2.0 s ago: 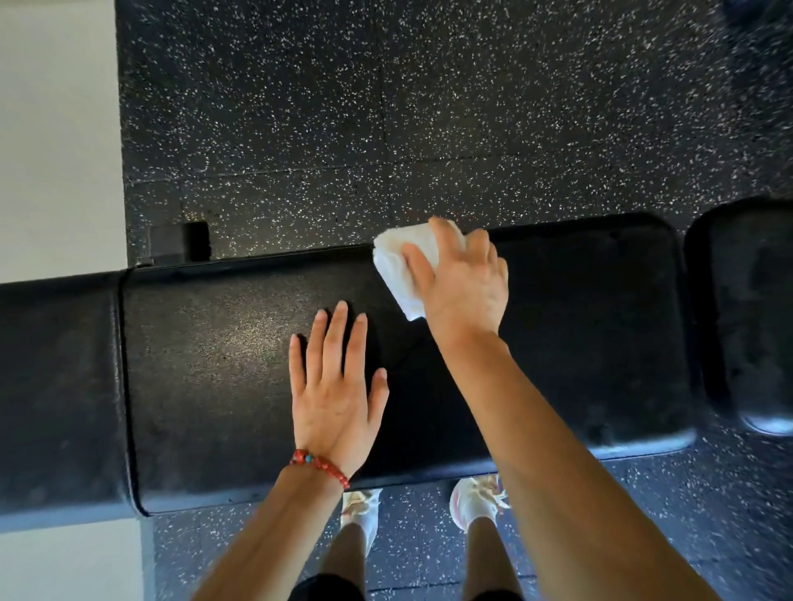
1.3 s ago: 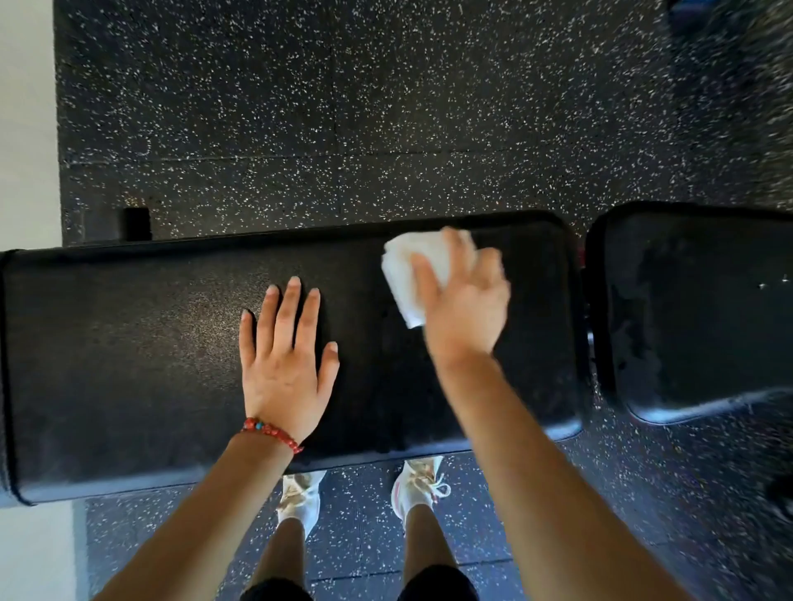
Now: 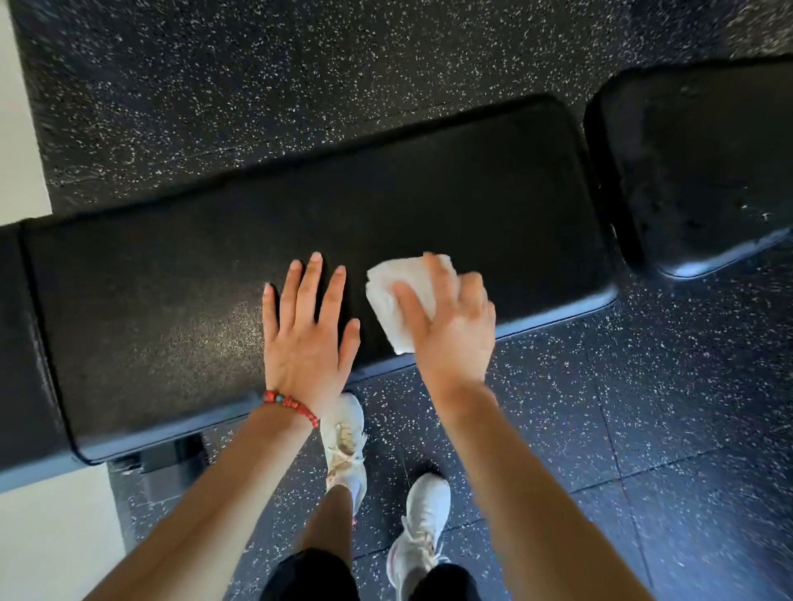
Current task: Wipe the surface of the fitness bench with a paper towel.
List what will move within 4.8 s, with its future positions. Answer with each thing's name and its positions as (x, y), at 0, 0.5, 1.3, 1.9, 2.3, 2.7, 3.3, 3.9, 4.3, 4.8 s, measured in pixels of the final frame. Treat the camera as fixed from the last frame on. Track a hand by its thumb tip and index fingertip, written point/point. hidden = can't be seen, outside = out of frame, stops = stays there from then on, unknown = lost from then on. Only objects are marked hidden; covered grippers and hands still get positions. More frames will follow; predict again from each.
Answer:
folded white paper towel: (408, 297) (458, 311) (552, 158) (530, 144) (628, 148) (648, 109) (630, 118) (789, 76) (779, 87) outside
left hand: (350, 316)/(335, 271) (384, 333)/(364, 290) (469, 255)/(455, 214) (489, 217)/(466, 183) (539, 193)/(514, 161) (570, 186)/(545, 151) (589, 179)/(566, 137) (648, 167)/(623, 128) (659, 159)/(629, 123) (656, 162)/(630, 125)
right hand: (401, 280)/(429, 260) (461, 294)/(483, 272) (557, 130)/(579, 115) (532, 117)/(545, 113) (628, 132)/(643, 113) (656, 79)/(677, 72) (639, 93)/(650, 91) outside outside outside

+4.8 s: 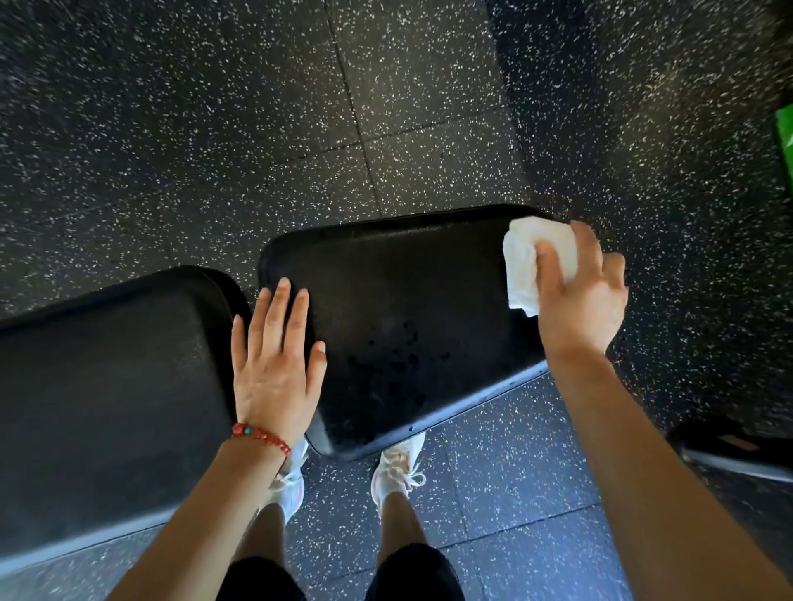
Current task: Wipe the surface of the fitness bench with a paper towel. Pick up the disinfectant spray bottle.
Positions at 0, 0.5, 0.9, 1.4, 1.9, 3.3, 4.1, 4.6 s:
folded white paper towel: (539, 259) (342, 359) (426, 360) (410, 411) (526, 322) hidden hidden hidden
left hand: (315, 338)/(297, 292) (252, 385)/(243, 339) (245, 404)/(238, 354) (283, 433)/(280, 378) (353, 410)/(345, 359) unknown
right hand: (546, 239)/(579, 221) (336, 345)/(369, 320) (417, 344)/(459, 322) (407, 398)/(443, 375) (538, 306)/(569, 288) unknown

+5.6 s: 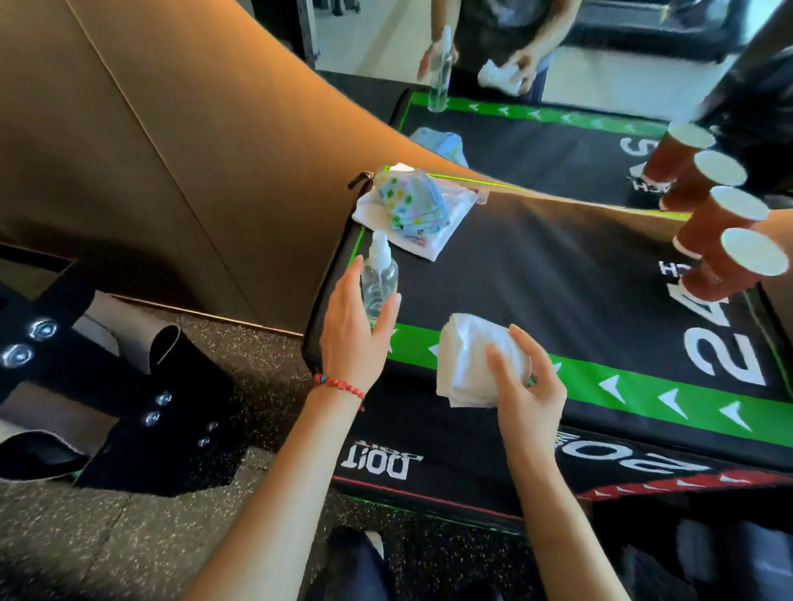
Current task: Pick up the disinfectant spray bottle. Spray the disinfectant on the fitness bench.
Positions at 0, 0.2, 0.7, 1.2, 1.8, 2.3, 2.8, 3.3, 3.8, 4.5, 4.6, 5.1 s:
folded white paper towel: (480, 359) (477, 352) (456, 365) (386, 557) outside hidden hidden hidden hidden hidden hidden hidden
small clear spray bottle: (379, 283) (381, 275) (335, 340) outside outside hidden hidden hidden hidden hidden hidden hidden
left hand: (396, 291)/(363, 261) (397, 280)/(375, 258) (345, 316)/(333, 316) outside unknown
right hand: (494, 346)/(506, 325) (492, 338)/(504, 319) (473, 348)/(479, 324) (383, 532)/(376, 491) outside unknown

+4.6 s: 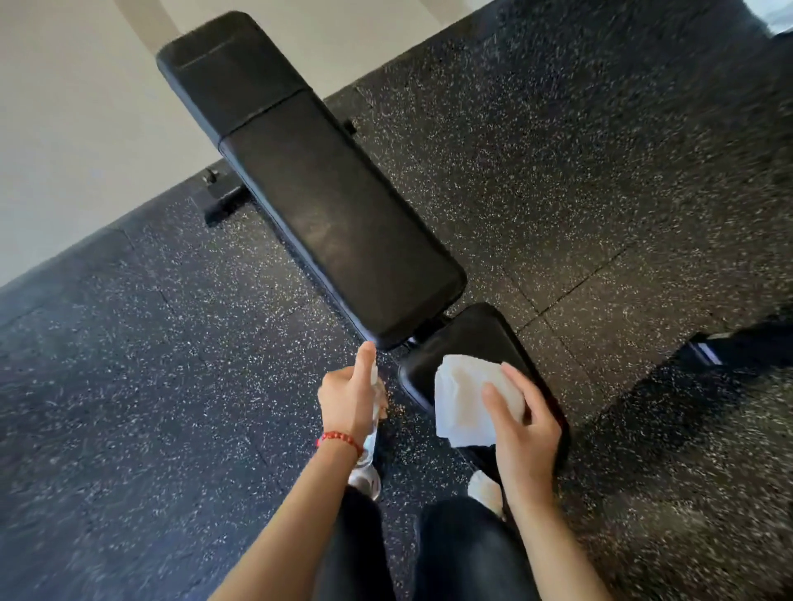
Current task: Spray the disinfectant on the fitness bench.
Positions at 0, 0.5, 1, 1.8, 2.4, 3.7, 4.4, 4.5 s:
folded white paper towel: (476, 400) (437, 328) (412, 236) (224, 85) (165, 4) outside outside outside
small clear spray bottle: (372, 414) (344, 347) (313, 260) (143, 104) (89, 30) outside outside outside
left hand: (370, 338)/(373, 393) (341, 285)/(348, 331) (301, 201)/(316, 239) (135, 61)/(149, 94) outside/(80, 10) outside outside outside
right hand: (486, 384)/(498, 364) (448, 315)/(461, 295) (420, 224)/(430, 202) (231, 71)/(246, 59) outside outside outside outside

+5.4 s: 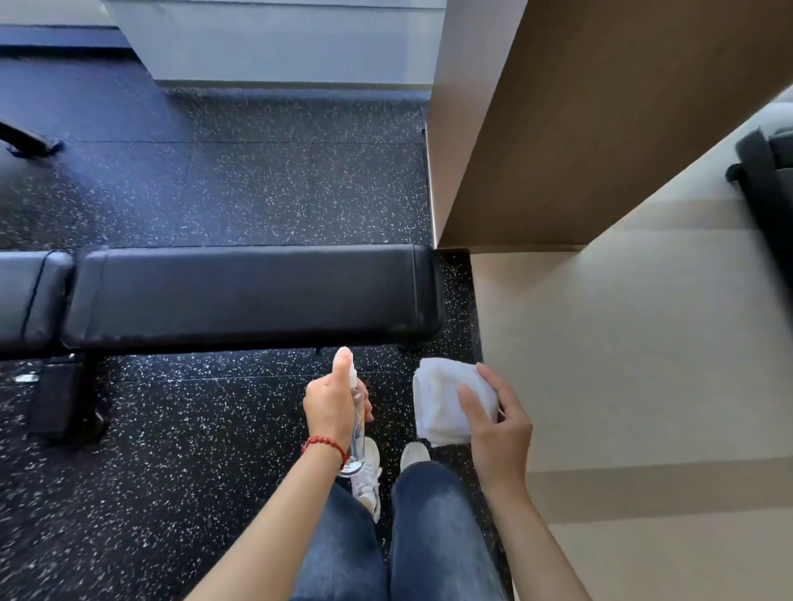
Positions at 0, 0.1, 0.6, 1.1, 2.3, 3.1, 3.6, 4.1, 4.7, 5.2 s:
folded white paper towel: (452, 400) (448, 378) (446, 293) (387, 276) (86, 266) outside outside outside outside outside
small clear spray bottle: (356, 419) (354, 402) (364, 339) (313, 335) (10, 344) outside outside outside outside outside
left hand: (344, 350)/(366, 397) (343, 335)/(366, 382) (344, 287)/(371, 322) (287, 289)/(318, 318) outside/(18, 324) outside outside outside outside outside
right hand: (459, 384)/(471, 364) (455, 364)/(465, 343) (449, 278)/(457, 265) (390, 265)/(395, 246) (89, 255)/(91, 232) outside outside outside outside outside

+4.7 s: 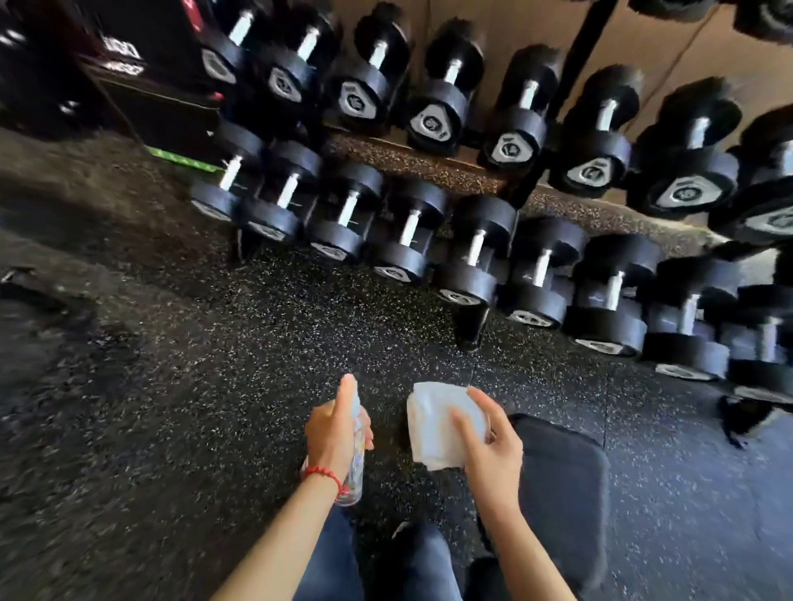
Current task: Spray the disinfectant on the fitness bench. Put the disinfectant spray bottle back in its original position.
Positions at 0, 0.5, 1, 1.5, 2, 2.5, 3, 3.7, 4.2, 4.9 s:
folded white paper towel: (445, 425) (196, 325) (100, 223) (33, 116) outside outside outside outside outside outside
small clear spray bottle: (354, 446) (99, 362) (27, 268) outside outside outside outside outside outside outside
left hand: (351, 374)/(369, 427) (69, 300)/(109, 348) outside/(36, 252) outside outside outside outside outside outside outside
right hand: (455, 411)/(461, 389) (199, 309)/(204, 291) (97, 208)/(101, 196) (30, 105)/(29, 94) outside outside outside outside outside outside

